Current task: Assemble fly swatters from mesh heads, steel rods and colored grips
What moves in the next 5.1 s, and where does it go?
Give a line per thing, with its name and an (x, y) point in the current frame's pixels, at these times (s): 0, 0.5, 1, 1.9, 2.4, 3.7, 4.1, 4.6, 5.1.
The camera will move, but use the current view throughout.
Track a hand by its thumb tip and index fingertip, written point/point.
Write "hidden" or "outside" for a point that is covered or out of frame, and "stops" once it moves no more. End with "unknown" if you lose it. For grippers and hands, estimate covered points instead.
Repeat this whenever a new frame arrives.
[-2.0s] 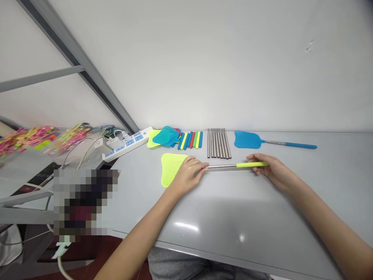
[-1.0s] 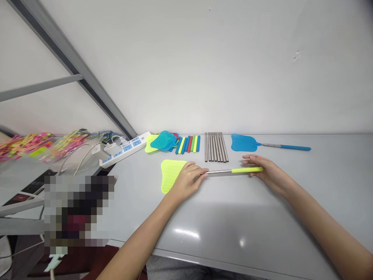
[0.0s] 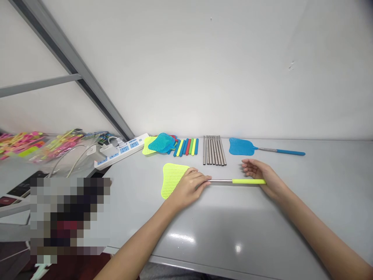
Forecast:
neon yellow fly swatter with steel rod and yellow grip: (214, 181) (213, 179) (213, 180) (216, 182) (214, 180) (210, 177) (210, 178) (213, 185) (214, 194)
left hand: (209, 184)/(214, 180) (208, 183)/(213, 179) (209, 183)/(214, 179) (212, 185)/(216, 180) (210, 183)/(214, 179) (208, 181)/(211, 177) (208, 181)/(211, 177) (212, 188)/(215, 184) (216, 199)/(214, 200)
right hand: (250, 160)/(244, 161) (254, 159)/(248, 159) (252, 160)/(246, 160) (265, 157)/(259, 157) (269, 157)/(265, 155) (268, 160)/(264, 155) (266, 158)/(257, 154) (257, 162)/(246, 160) (248, 169)/(238, 166)

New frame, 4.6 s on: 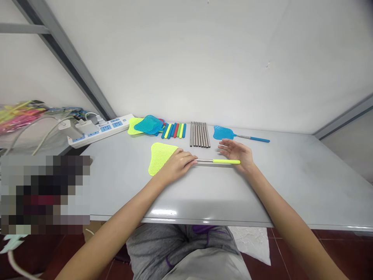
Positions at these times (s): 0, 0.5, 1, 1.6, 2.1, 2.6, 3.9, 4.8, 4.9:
neon yellow fly swatter with steel rod and yellow grip: (198, 160) (198, 169) (197, 168) (195, 166) (195, 165) stops
left hand: (197, 162)/(199, 160) (199, 171)/(198, 174) (201, 171)/(200, 173) (199, 167)/(200, 168) (199, 166)/(200, 168) (196, 162)/(198, 163) stops
right hand: (234, 142)/(226, 141) (227, 147)/(219, 145) (227, 147)/(219, 146) (236, 141)/(229, 139) (237, 141)/(229, 140) (256, 136)/(246, 134) (242, 141)/(238, 137) (225, 146)/(221, 145) (226, 146)/(222, 145)

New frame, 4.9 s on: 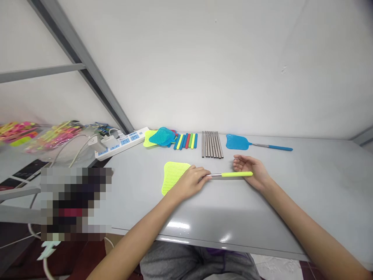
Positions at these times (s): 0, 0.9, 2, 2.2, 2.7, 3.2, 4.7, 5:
neon yellow fly swatter with steel rod and yellow grip: (209, 176) (208, 179) (207, 180) (206, 178) (205, 174) (206, 160) (199, 154) (197, 150)
left hand: (211, 177)/(212, 177) (210, 182)/(212, 182) (214, 182)/(216, 183) (213, 180)/(216, 179) (211, 178)/(214, 176) (209, 175)/(217, 170) (186, 142)/(195, 148) (184, 144)/(192, 149)
right hand: (242, 157)/(237, 156) (232, 168)/(229, 165) (231, 168)/(225, 166) (230, 167)/(222, 169) (228, 180)/(218, 177) (229, 171)/(221, 166) (219, 167)/(211, 162) (224, 154)/(216, 153)

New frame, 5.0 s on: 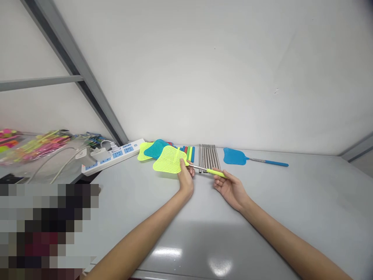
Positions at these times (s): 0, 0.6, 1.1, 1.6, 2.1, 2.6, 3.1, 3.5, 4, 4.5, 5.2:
neon yellow fly swatter with steel rod and yellow grip: (195, 166) (198, 174) (197, 173) (199, 170) (199, 170) (201, 169) (212, 190) (224, 217) (223, 225) (221, 229) (221, 223)
left hand: (182, 159)/(190, 165) (186, 167)/(200, 172) (184, 166)/(197, 167) (186, 163)/(199, 163) (187, 163)/(197, 160) (188, 162)/(185, 154) (217, 190)/(214, 173) (237, 232)/(232, 247) (246, 256)/(225, 246) (244, 267)/(223, 249) (240, 255)/(219, 244)
right hand: (223, 171)/(215, 170) (230, 169)/(225, 179) (228, 169)/(221, 177) (225, 166)/(218, 160) (227, 166)/(220, 159) (232, 159)/(233, 152) (233, 159)/(240, 165) (216, 167)/(225, 173) (209, 168)/(219, 179) (214, 175)/(224, 187) (214, 171)/(222, 182)

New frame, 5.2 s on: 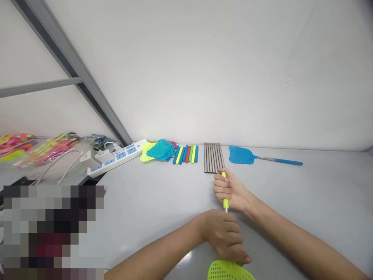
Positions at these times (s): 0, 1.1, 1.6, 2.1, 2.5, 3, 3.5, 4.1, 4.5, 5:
neon yellow fly swatter with steel rod and yellow grip: (228, 229) (238, 164) (243, 168) (243, 168) (244, 172) (236, 165) (233, 163) stops
left hand: (249, 265)/(226, 251) (191, 165)/(199, 159) (214, 176)/(216, 170) (215, 176)/(216, 171) (218, 182)/(222, 176) (215, 179)/(215, 171) stops
right hand: (219, 172)/(228, 184) (279, 146)/(284, 152) (287, 135)/(293, 148) (283, 139)/(289, 152) (289, 132)/(295, 148) (273, 122)/(278, 137) (271, 120)/(275, 135) (266, 124)/(271, 137) stops

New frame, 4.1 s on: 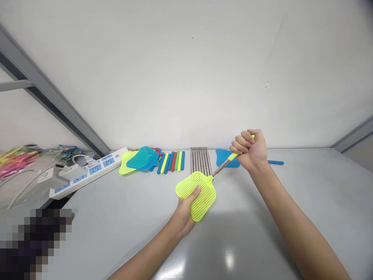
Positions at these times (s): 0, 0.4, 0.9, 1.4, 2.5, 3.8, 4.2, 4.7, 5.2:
neon yellow fly swatter with steel rod and yellow grip: (217, 171) (217, 171) (218, 171) (217, 172) (204, 163) (210, 171) (209, 171) (207, 169) (211, 165)
left hand: (199, 188)/(199, 179) (199, 187)/(199, 178) (199, 188)/(199, 179) (200, 187)/(201, 179) (174, 170)/(179, 165) (180, 175)/(186, 172) (180, 176)/(185, 171) (168, 170)/(178, 167) (175, 172)/(163, 159)
right hand: (248, 131)/(253, 143) (249, 129)/(255, 142) (249, 130)/(255, 143) (251, 131)/(256, 145) (241, 133)/(234, 145) (245, 148)/(243, 160) (244, 147)/(241, 160) (238, 147)/(235, 158) (238, 144)/(235, 152)

